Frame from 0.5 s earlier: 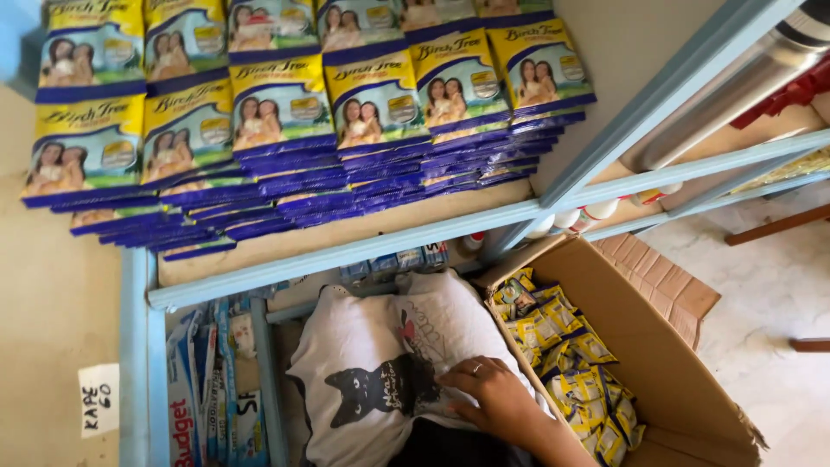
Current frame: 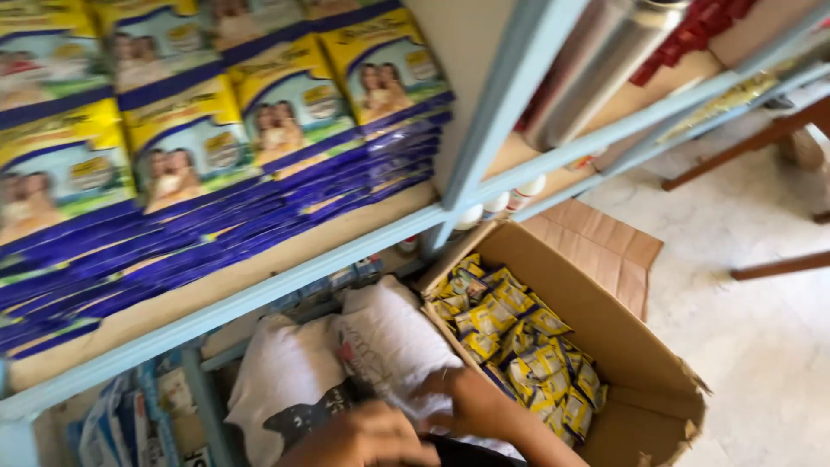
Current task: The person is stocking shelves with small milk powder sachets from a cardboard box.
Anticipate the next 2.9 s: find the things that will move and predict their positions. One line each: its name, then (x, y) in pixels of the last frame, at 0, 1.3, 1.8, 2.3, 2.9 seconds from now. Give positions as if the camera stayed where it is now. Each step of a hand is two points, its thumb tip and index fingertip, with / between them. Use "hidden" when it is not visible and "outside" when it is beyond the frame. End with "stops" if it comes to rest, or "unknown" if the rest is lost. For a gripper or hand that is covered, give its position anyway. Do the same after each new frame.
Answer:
yellow and blue twin milk powder sachet: hidden (436, 341) (367, 338) (390, 382) (391, 337)
left hand: (411, 458)/(423, 433) (428, 332)/(411, 300) (339, 342)/(333, 320) (366, 394)/(363, 384) (372, 402)/(359, 364)
right hand: (427, 414)/(420, 387) (449, 378)/(462, 317) (448, 360)/(451, 358) (432, 334)/(399, 343) (412, 339)/(398, 306)

